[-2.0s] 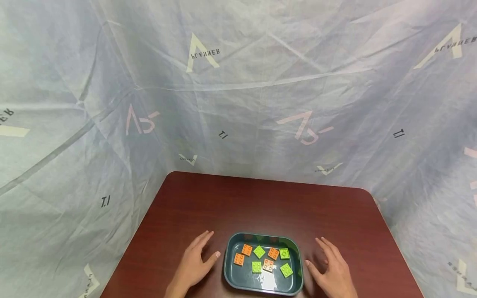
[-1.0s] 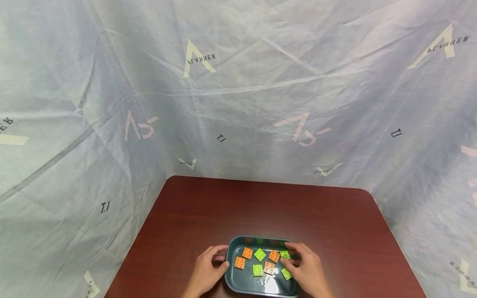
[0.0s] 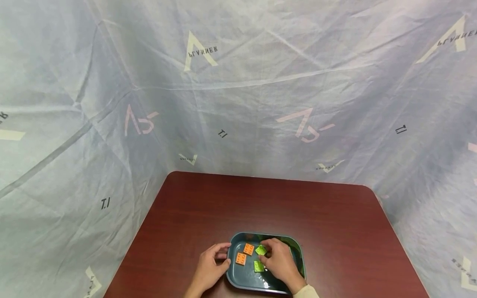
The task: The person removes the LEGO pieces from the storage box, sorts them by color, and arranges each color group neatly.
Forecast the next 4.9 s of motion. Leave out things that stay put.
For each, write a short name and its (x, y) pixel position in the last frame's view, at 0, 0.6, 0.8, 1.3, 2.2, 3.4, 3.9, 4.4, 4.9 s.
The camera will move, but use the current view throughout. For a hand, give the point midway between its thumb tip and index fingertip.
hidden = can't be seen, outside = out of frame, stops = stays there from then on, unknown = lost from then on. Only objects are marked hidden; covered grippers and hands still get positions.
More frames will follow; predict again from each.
lime green square LEGO piece: (261, 250) (261, 251) (260, 250) (261, 250) (267, 248) (301, 240) (309, 241) stops
right hand: (260, 252) (260, 255) (260, 256) (261, 254) (267, 250) (301, 240) (309, 241) stops

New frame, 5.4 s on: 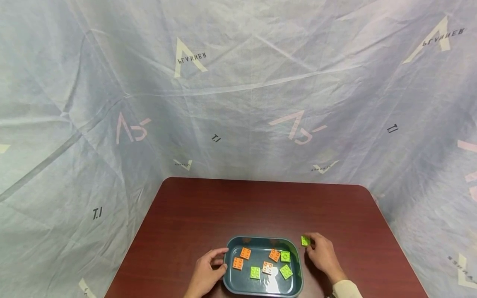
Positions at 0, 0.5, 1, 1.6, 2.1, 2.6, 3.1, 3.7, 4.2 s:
right hand: (307, 242) (306, 239) (301, 236) (288, 238) (274, 241) (261, 245) (249, 247) (244, 253) (243, 255)

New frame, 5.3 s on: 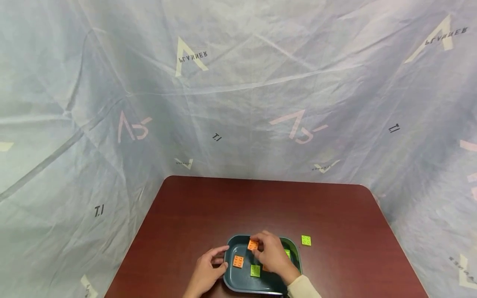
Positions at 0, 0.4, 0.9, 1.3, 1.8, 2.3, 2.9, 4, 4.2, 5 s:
orange square LEGO piece: (253, 245) (262, 242) (275, 242) (287, 241) (303, 243) (306, 252) (306, 254) stops
right hand: (251, 247) (261, 244) (273, 243) (286, 242) (302, 244) (306, 252) (306, 255) (307, 251) (306, 248) (290, 247)

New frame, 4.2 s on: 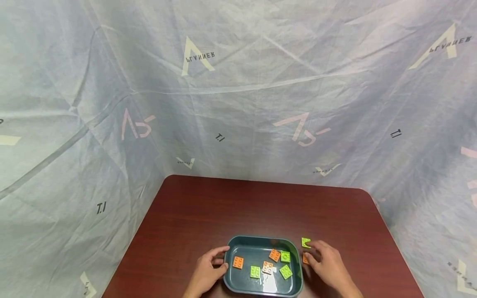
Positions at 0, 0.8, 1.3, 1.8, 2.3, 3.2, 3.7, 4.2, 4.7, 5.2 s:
lime green square LEGO piece: (255, 272) (255, 272) (255, 272) (255, 272) (255, 272) (255, 271) (254, 270) (254, 267) (258, 263) (271, 253)
right hand: (306, 250) (291, 248) (271, 252) (256, 262) (253, 266) (251, 273) (250, 273) (249, 270) (254, 265) (269, 255)

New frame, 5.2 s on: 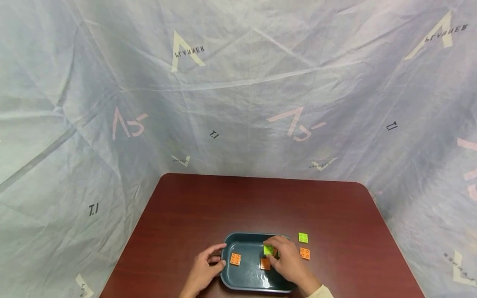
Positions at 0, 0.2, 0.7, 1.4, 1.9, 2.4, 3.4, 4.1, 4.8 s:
lime green square LEGO piece: (268, 249) (272, 249) (283, 241) (295, 238) (304, 236) (310, 238) (315, 239) stops
right hand: (265, 251) (268, 251) (281, 243) (293, 239) (302, 236) (309, 238) (314, 240) (314, 240) (304, 231)

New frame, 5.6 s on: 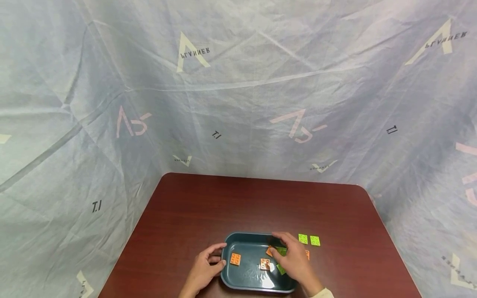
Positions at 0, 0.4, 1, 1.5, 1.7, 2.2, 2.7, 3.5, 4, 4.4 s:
orange square LEGO piece: (236, 259) (236, 259) (236, 259) (236, 259) (236, 259) (235, 259) (236, 259) (240, 255) (253, 251) (260, 250)
right hand: (272, 243) (265, 246) (250, 253) (240, 258) (238, 259) (235, 260) (236, 260) (239, 257) (253, 252) (260, 252)

